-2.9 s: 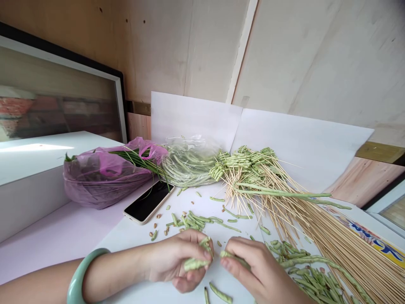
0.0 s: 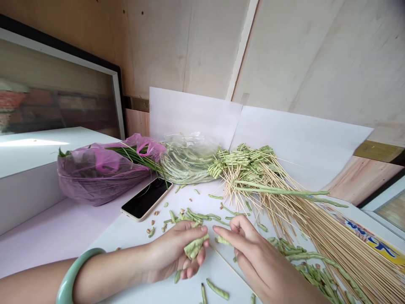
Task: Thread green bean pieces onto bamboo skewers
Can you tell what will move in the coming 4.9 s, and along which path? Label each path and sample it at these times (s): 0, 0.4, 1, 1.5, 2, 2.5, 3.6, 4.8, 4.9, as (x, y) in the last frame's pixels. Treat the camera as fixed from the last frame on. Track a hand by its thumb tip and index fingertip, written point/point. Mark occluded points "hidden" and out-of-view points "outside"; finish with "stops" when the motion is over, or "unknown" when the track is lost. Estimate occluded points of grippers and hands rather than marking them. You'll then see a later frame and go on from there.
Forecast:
green bean pod: (224, 241) (214, 263) (220, 246) (225, 235) (223, 242) (217, 256) (220, 274) hidden hidden
long curved green bean: (282, 191) (282, 191) (282, 191) (282, 191) (282, 191) (282, 191) (282, 191) (288, 189) (294, 189)
handful of green bean pieces: (195, 246) (198, 257) (195, 248) (194, 242) (195, 242) (200, 246) (206, 264) hidden hidden
left hand: (211, 226)/(208, 245) (220, 236)/(215, 264) unknown
right hand: (233, 249)/(212, 233) (223, 266)/(206, 248) unknown

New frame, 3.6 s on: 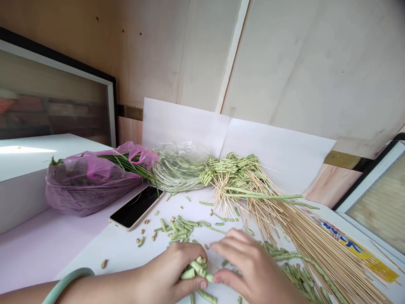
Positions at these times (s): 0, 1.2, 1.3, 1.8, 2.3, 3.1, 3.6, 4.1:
long curved green bean: (263, 196) (268, 193) (273, 194) (259, 177) (234, 191) (295, 271) (261, 259) (238, 251)
handful of green bean pieces: (196, 269) hidden hidden (190, 261) stops
left hand: (210, 282)/(204, 278) (205, 280)/(195, 274) (205, 281)/(201, 268) (201, 270)/(207, 250) (187, 212)/(184, 209) outside (211, 301)/outside (202, 281)/(215, 245)
right hand: (215, 271)/(214, 257) (266, 198)/(260, 194) (277, 198)/(268, 196) (277, 185)/(271, 184) (260, 203)/(254, 203) unknown

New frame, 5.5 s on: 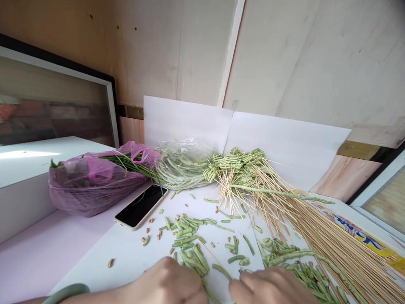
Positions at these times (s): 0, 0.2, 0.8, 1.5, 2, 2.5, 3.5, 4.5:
long curved green bean: hidden hidden (224, 266) (203, 303) (229, 251) (213, 269) hidden (216, 259)
left hand: outside (207, 252)/(194, 278) (216, 254)/(208, 272) outside (203, 226)/(202, 256) (211, 242)/(211, 266) unknown

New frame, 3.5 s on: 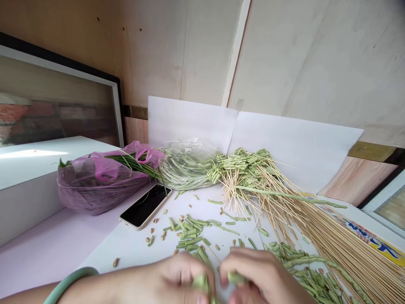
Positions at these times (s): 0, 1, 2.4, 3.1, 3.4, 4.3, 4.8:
long thin green bean: (291, 196) (291, 196) (291, 196) (275, 199) (255, 215) hidden hidden

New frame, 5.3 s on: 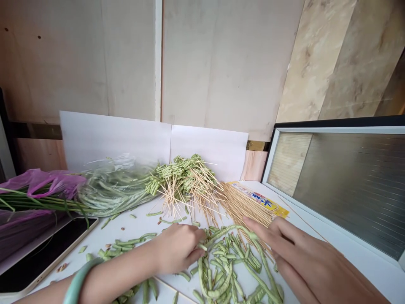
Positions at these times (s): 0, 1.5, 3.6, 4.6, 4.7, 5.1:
long thin green bean: hidden (157, 257) (137, 279) (152, 242) (144, 249) (147, 273)
left hand: (203, 250)/(201, 249) (123, 264)/(99, 293) (135, 274)/(123, 300) (135, 220)/(148, 245) (143, 229)/(151, 262) (158, 277)/(143, 292)
right hand: (279, 248)/(243, 225) (160, 257)/(164, 269) (148, 281)/(164, 285) (181, 243)/(154, 235) (173, 251)/(146, 241) (152, 269)/(154, 273)

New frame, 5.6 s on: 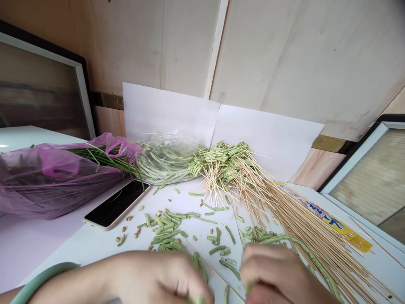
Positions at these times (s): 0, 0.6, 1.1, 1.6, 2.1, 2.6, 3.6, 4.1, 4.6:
long thin green bean: (250, 289) (219, 264) (223, 282) (236, 266) (217, 275) hidden hidden hidden hidden
left hand: outside (218, 244)/(212, 268) (230, 281)/(201, 303) outside (225, 252)/(211, 287) outside unknown
right hand: (235, 292)/(250, 303) (224, 255)/(210, 255) (204, 286)/(222, 273) (229, 278)/(232, 296) (216, 277)/(207, 256) outside unknown

